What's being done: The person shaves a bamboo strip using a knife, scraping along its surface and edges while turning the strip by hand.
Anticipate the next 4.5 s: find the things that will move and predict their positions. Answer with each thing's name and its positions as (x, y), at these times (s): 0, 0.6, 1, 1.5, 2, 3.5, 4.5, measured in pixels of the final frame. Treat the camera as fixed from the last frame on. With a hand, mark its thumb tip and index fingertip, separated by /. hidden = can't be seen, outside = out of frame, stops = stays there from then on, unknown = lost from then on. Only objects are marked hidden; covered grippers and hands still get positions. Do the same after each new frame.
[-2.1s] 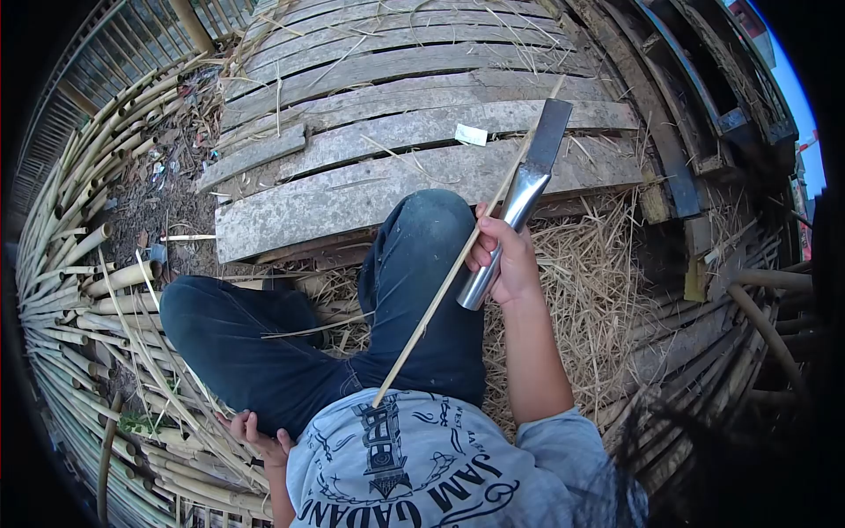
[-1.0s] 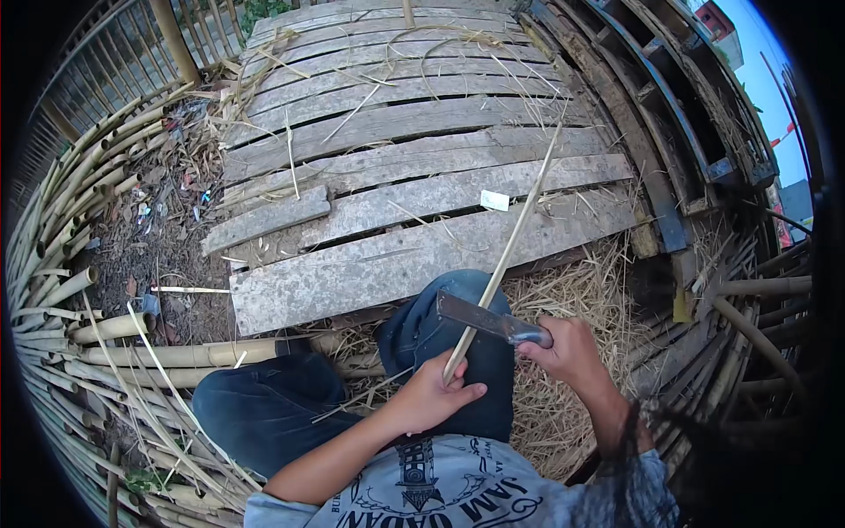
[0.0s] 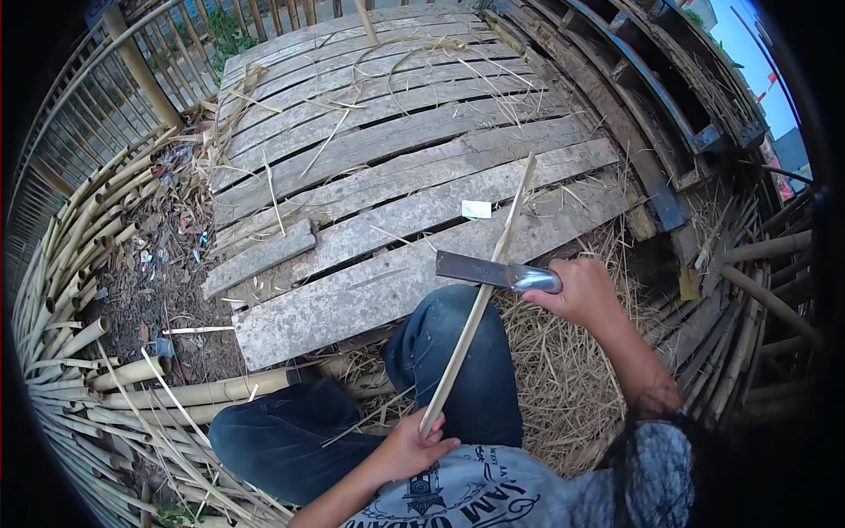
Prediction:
long flat bamboo strip: (485, 296) (481, 308) (482, 312) (481, 321) (492, 314) (510, 271) (516, 271)
metal-handled knife: (504, 276) (538, 219) (539, 209) (553, 199) (576, 197) (504, 334) (516, 301)
left hand: (459, 442)/(436, 434) (446, 455)/(425, 446) (446, 455)/(425, 447) (448, 460)/(427, 451) (447, 453)/(426, 444) (486, 410)/(466, 400) (469, 390)/(444, 381)
right hand: (526, 295)/(561, 285) (553, 238)/(580, 239) (551, 232)/(580, 228) (567, 223)/(590, 226) (587, 220)/(604, 231) (521, 351)/(555, 326) (530, 353)/(534, 331)

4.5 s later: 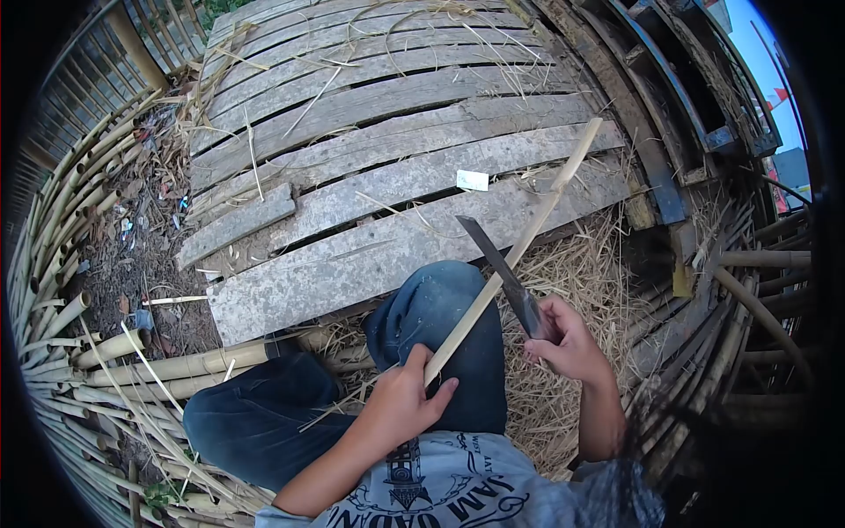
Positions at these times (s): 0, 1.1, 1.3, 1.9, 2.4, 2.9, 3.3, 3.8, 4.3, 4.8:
long flat bamboo strip: (516, 253) (492, 245) (498, 238) (496, 240) (492, 241) (497, 244) (498, 241) (497, 259) (510, 240) (498, 244)
metal-handled knife: (514, 286) (464, 337) (457, 349) (459, 350) (474, 328) (502, 309) (475, 333) (577, 214) (496, 311) (542, 217)
left hand: (457, 382)/(431, 370) (460, 402)/(423, 395) (462, 394)/(428, 391) (464, 389)/(455, 360) (461, 389)/(442, 381) (465, 393)/(433, 389) (464, 385)/(448, 370) (459, 406)/(434, 402) (472, 389)/(441, 387) (476, 394)/(451, 388)
right hand: (525, 345)/(531, 321) (490, 362)/(500, 339) (497, 372)/(500, 347) (475, 373)/(516, 350) (485, 358)/(522, 321) (506, 339)/(541, 328) (490, 355)/(526, 317) (578, 231)/(596, 250) (509, 338)/(550, 322) (550, 242)/(574, 252)

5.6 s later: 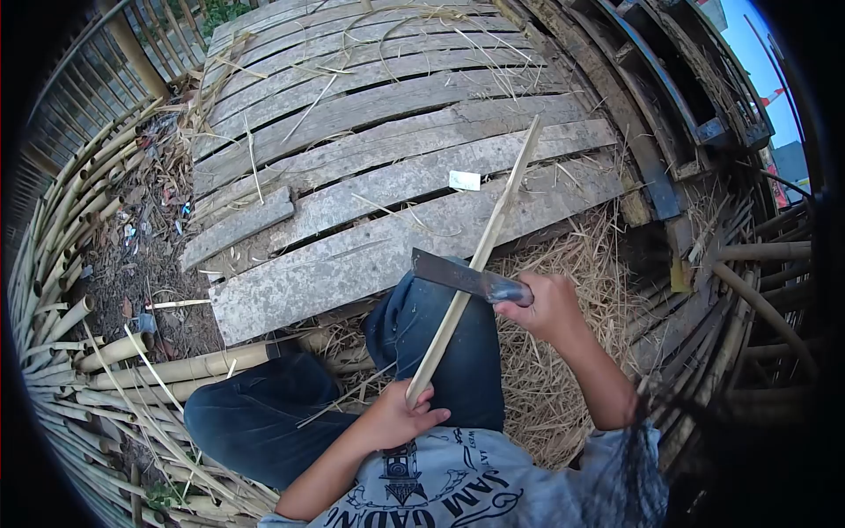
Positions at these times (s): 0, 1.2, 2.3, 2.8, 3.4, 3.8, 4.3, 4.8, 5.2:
long flat bamboo strip: (479, 261) (470, 264) (474, 267) (473, 271) (509, 234) (507, 260) (489, 231) (484, 237) (476, 258)
metal-handled knife: (481, 284) (496, 232) (475, 285) (491, 270) (493, 283) (495, 275) (494, 284) (450, 328) (524, 247)
left hand: (447, 416)/(420, 409) (451, 425)/(420, 418) (447, 427)/(416, 421) (444, 423)/(410, 419) (445, 359)/(423, 350) (421, 374)/(415, 344) (434, 361)/(427, 365) (422, 373)/(427, 365) (414, 390)/(417, 367)
right hand: (498, 298)/(533, 293) (506, 259)/(535, 253) (497, 299)/(534, 284) (493, 298)/(511, 312) (483, 325)/(490, 331) (473, 320)/(487, 317) (497, 317)/(493, 339) (468, 355)/(508, 342) (530, 276)/(560, 279)

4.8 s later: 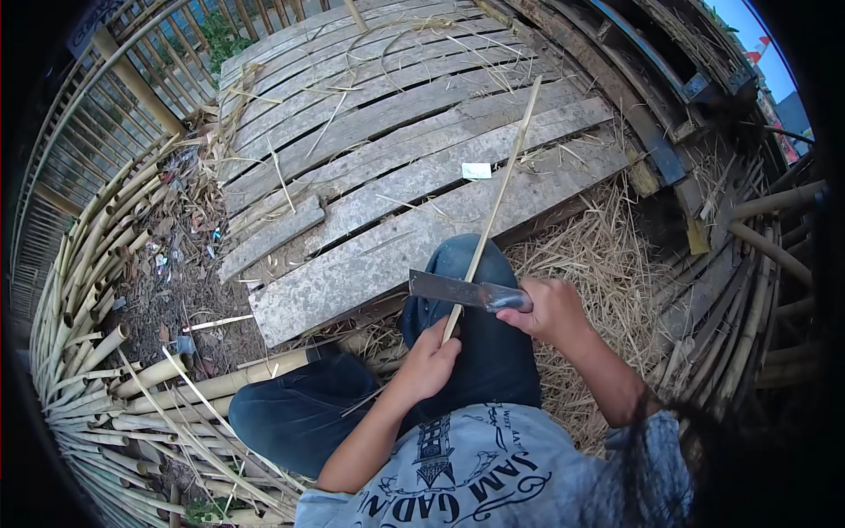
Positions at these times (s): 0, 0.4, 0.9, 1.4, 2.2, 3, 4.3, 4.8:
long flat bamboo strip: (496, 210) (491, 228) (492, 224) (492, 226) (495, 215) (487, 217) (503, 223) (504, 209)
metal-handled knife: (477, 294) (534, 216) (549, 199) (535, 182) (482, 301) (495, 277) (553, 185) (524, 270)
left hand: (456, 341)/(460, 335) (449, 357)/(451, 337) (453, 357)/(453, 336) (451, 364)/(450, 344) (458, 364)/(459, 353) (457, 360)/(462, 349) (467, 360)/(465, 347) (462, 358)/(468, 339)
right hand: (495, 316)/(532, 304) (543, 239)/(573, 242) (554, 216)/(576, 225) (542, 204)/(563, 213) (521, 300)/(536, 290) (537, 268)/(543, 259) (576, 211)/(581, 213) (555, 276)/(562, 277)

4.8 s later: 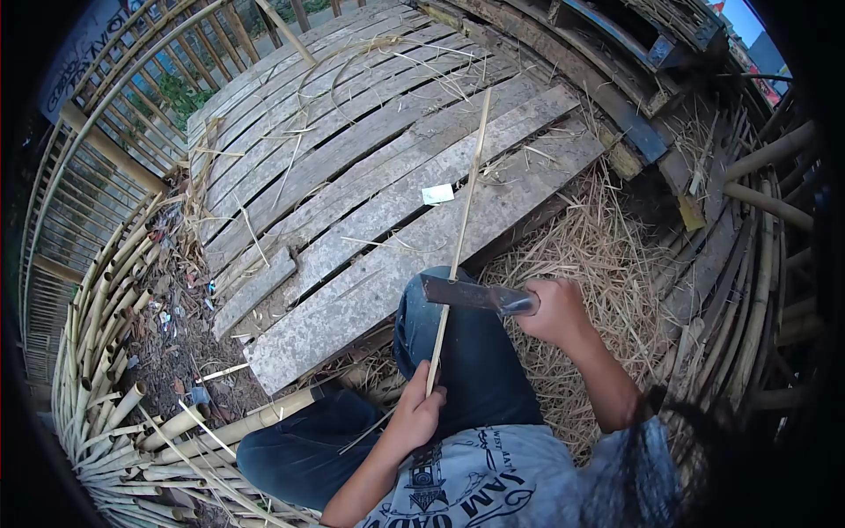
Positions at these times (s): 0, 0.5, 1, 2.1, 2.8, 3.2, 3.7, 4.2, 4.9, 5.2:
long flat bamboo strip: (461, 238) (452, 244) (456, 244) (482, 262) (480, 281) (466, 283) (468, 275) (474, 287) (461, 259) (467, 251)
metal-handled knife: (490, 298) (468, 286) (577, 226) (500, 278) (514, 268) (472, 299) (465, 334) (533, 228) (477, 241) (462, 329)
left hand: (437, 395)/(441, 376) (444, 392)/(444, 381) (439, 400)/(433, 394) (451, 396)/(446, 396) (455, 423)/(443, 413) (469, 431)/(448, 424) (463, 421)/(449, 410) (464, 434)/(444, 426) (461, 410)/(444, 399) (462, 407)/(444, 398)
right hand: (523, 300)/(533, 299) (515, 276)/(518, 264) (599, 260)/(603, 263) (523, 306)/(527, 307) (537, 298)/(540, 300) (498, 330)/(504, 328) (512, 337)/(517, 334) (554, 271)/(559, 274) (514, 268)/(520, 268) (505, 344)/(515, 339)

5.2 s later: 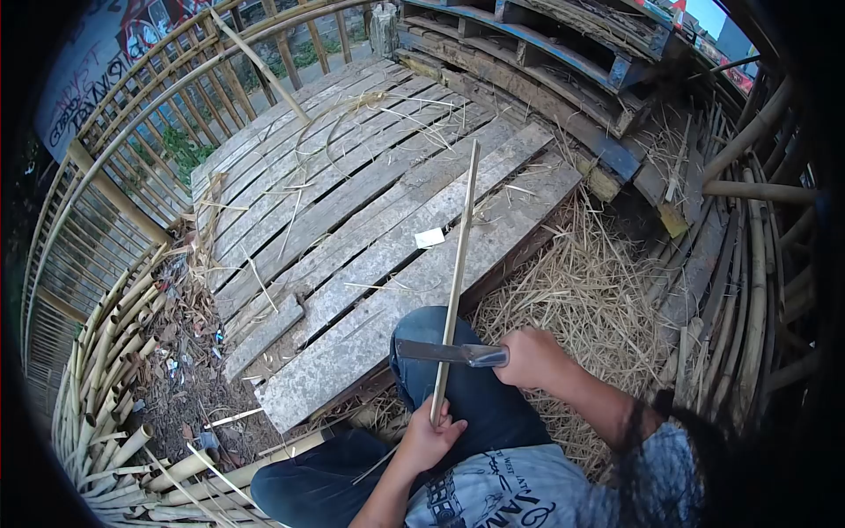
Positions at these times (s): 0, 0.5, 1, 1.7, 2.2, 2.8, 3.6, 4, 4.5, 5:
long flat bamboo strip: (457, 282) (468, 290) (454, 286) (446, 290) (445, 291) (439, 294) (446, 298) (450, 301) (453, 296) (475, 255)
metal-handled knife: (459, 354) (525, 243) (500, 308) (470, 271) (533, 265) (470, 261) (486, 233) (492, 230) (540, 260) (476, 333)
left hand: (466, 424)/(448, 417) (466, 441)/(446, 432) (454, 412)/(442, 412) (470, 419)/(450, 409) (465, 425)/(443, 420) (464, 428)/(444, 429) (462, 438)/(440, 435) (459, 439)/(438, 437) (456, 444)/(432, 440) (454, 370)/(438, 368)
right hand: (501, 363)/(510, 358) (557, 268)/(562, 266) (506, 333)/(517, 336) (498, 269)/(507, 268) (530, 299)/(537, 303) (497, 277)/(506, 275) (512, 250)/(521, 251) (516, 249)/(525, 248) (516, 267)/(525, 278) (486, 357)/(502, 364)

